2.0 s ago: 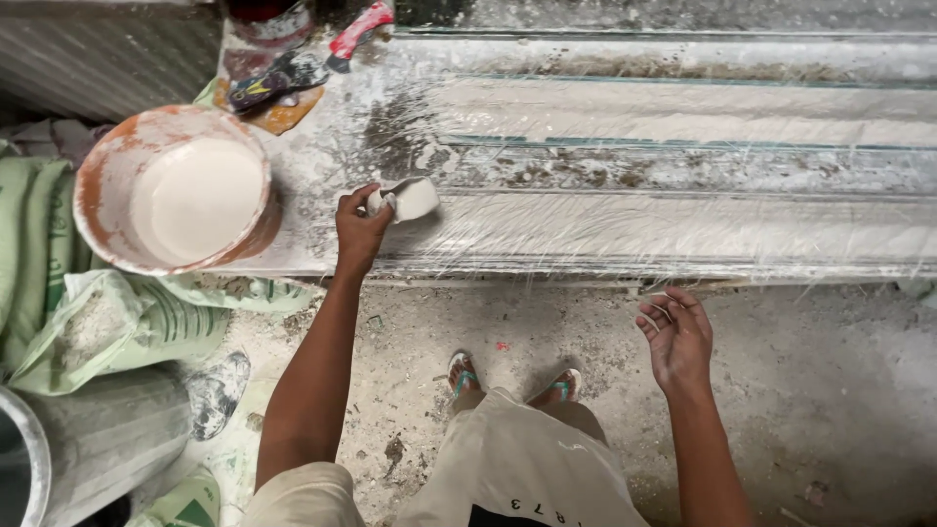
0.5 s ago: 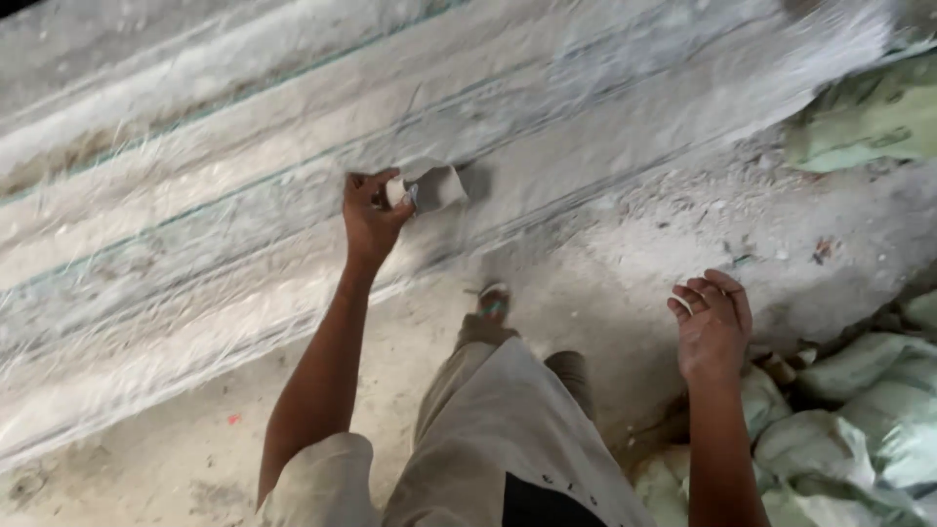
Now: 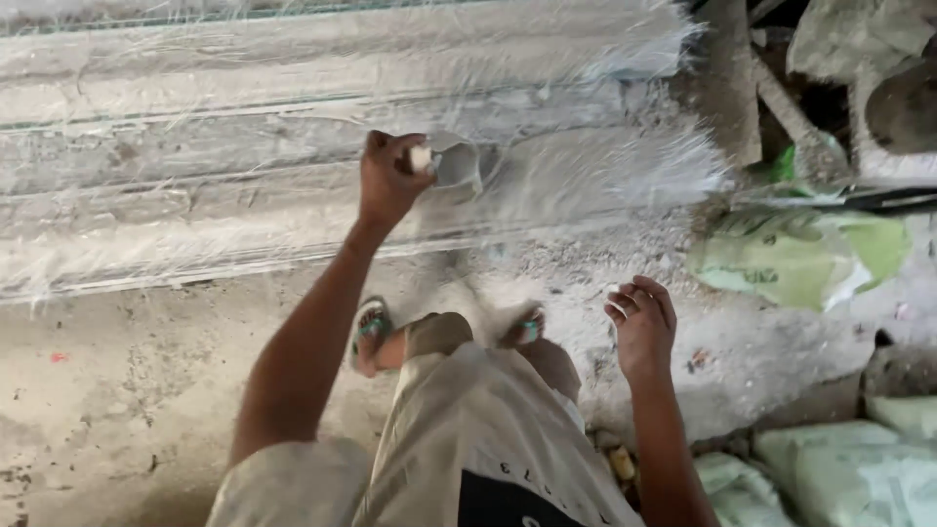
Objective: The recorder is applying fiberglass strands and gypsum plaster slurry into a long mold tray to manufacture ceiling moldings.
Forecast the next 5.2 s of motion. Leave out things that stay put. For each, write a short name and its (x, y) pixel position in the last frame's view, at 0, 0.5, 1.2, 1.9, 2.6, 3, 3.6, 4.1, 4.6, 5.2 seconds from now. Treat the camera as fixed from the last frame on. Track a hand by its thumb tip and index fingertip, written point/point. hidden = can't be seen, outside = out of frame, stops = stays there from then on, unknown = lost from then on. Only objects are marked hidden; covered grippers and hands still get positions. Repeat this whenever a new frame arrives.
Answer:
small white plastic scoop: (451, 165) (614, 167) (649, 184) (370, 249) outside outside outside outside outside outside
left hand: (428, 168)/(422, 141) (592, 176)/(586, 145) (626, 201)/(615, 168) (376, 250)/(348, 233) (20, 360)/outside outside outside outside outside outside
right hand: (642, 297)/(642, 287) (712, 270)/(711, 263) (699, 256)/(698, 248) (540, 247)/(534, 241) (244, 281)/(236, 276) (116, 298)/(107, 298) outside outside (4, 259)/outside (103, 216)/(97, 213)

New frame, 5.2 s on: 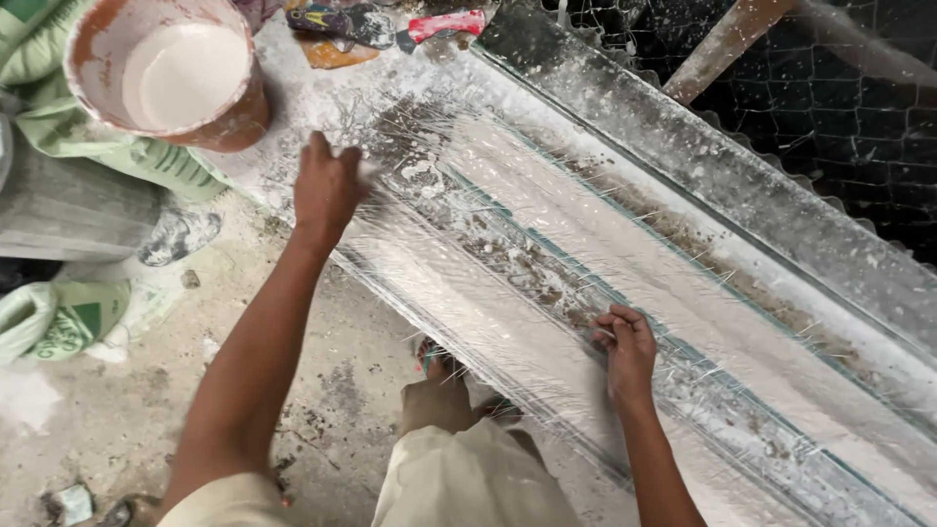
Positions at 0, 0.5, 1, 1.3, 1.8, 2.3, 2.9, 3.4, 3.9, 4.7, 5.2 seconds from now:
small white plastic scoop: (360, 176) (377, 135) (393, 98) (372, 93) (379, 82) stops
left hand: (375, 171)/(357, 157) (529, 166)/(524, 136) (374, 115)/(366, 107) (366, 119)/(348, 113) (443, 165)/(392, 139) (500, 222)/(455, 185) (701, 416)/(668, 384) outside/(800, 523) outside outside outside
right hand: (618, 319)/(613, 310) (612, 275)/(618, 249) (519, 196)/(517, 157) (509, 182)/(509, 143) (518, 185)/(516, 142) (577, 226)/(571, 177) (789, 353)/(760, 288) outside/(916, 376) outside outside outside

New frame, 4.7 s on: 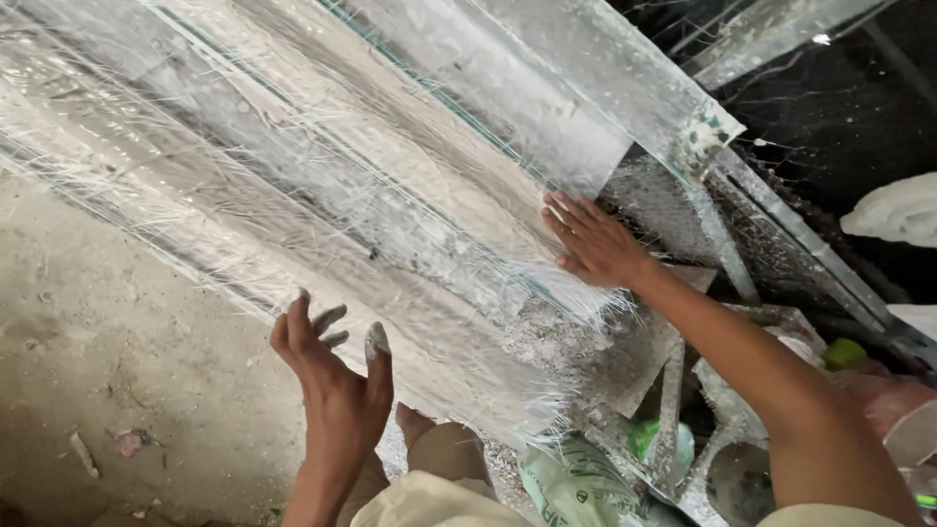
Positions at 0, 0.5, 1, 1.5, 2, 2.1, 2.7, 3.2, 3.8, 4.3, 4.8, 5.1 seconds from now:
left hand: (377, 334)/(300, 290) (466, 352)/(411, 303) (490, 336)/(447, 294) (440, 326)/(395, 285) (325, 295)/(261, 258) (286, 285)/(218, 247) outside outside outside outside outside outside
right hand: (554, 257)/(546, 206) (558, 270)/(564, 220) (548, 271)/(553, 222) (477, 230)/(474, 175) (350, 171)/(346, 107) (325, 154)/(323, 88) (106, 23)/outside outside outside outside outside outside

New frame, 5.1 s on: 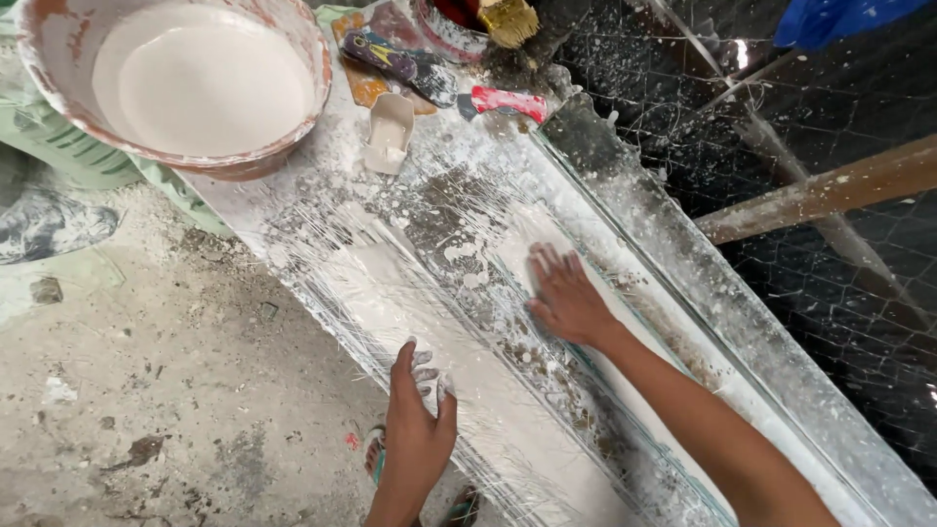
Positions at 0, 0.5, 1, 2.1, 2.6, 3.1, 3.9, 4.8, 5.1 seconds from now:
left hand: (446, 388)/(408, 341) (432, 380)/(395, 336) (382, 379)/(336, 337) (454, 501)/(392, 456) outside outside outside outside outside
right hand: (529, 297)/(536, 253) (498, 261)/(502, 221) (366, 299)/(362, 249) (473, 425)/(470, 362) outside/(613, 510) outside outside outside outside

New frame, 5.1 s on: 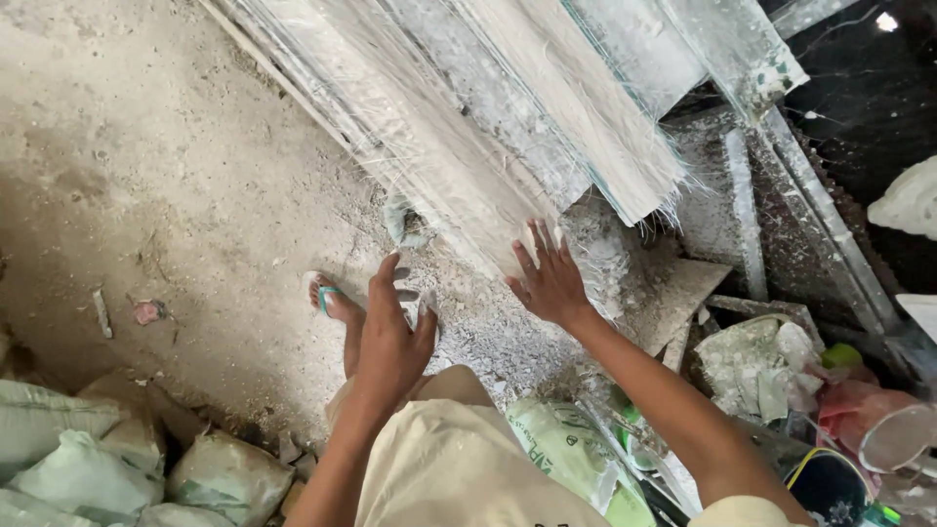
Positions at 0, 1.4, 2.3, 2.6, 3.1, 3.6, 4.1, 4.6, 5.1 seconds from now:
left hand: (429, 308)/(393, 256) (361, 294)/(309, 239) (7, 71)/outside outside outside outside outside outside outside
right hand: (508, 275)/(519, 236) (367, 158)/(356, 97) outside outside outside outside outside outside outside

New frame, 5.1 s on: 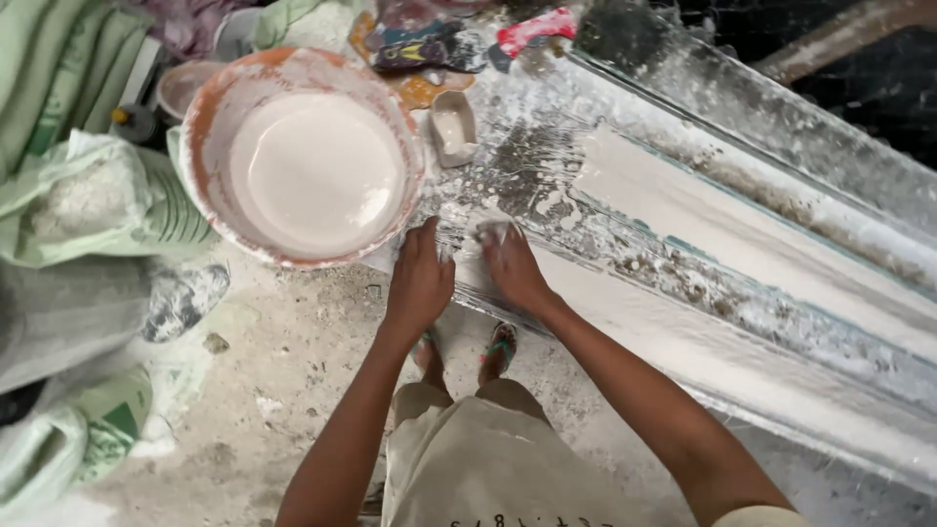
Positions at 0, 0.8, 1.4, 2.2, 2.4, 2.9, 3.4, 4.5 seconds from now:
left hand: (449, 263)/(432, 216) (432, 244)/(431, 238) (442, 226)/(477, 224) (485, 243)/(522, 250) (463, 235)/(501, 243) (580, 310)/(602, 304) (662, 334)/(685, 325) (909, 384)/(914, 378)
right hand: (497, 230)/(487, 243) (478, 275)/(497, 239) (565, 312)/(587, 282) (639, 340)/(666, 324) (652, 350)/(680, 335) (652, 361)/(682, 343) (697, 385)/(730, 371) outside

